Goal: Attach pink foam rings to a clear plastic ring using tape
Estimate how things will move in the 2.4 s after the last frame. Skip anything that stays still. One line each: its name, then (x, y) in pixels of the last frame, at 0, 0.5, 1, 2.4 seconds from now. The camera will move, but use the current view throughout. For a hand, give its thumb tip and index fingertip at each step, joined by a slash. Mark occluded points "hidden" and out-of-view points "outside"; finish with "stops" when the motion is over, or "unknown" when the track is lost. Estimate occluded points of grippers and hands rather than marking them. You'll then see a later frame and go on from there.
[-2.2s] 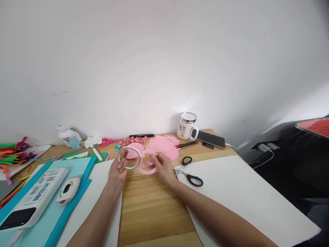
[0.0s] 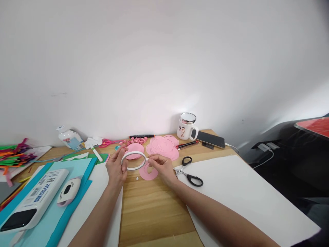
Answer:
white tape roll: (134, 161) (131, 163) (133, 169) (129, 168)
black-handled scissors: (186, 172) (186, 172) (184, 172) (141, 171)
left hand: (125, 149)/(123, 145) (125, 152)/(127, 146) (132, 158)/(133, 149) (128, 154)/(131, 150)
right hand: (149, 160)/(148, 161) (155, 153)/(152, 150) (191, 171)/(182, 170) (151, 169)/(138, 166)

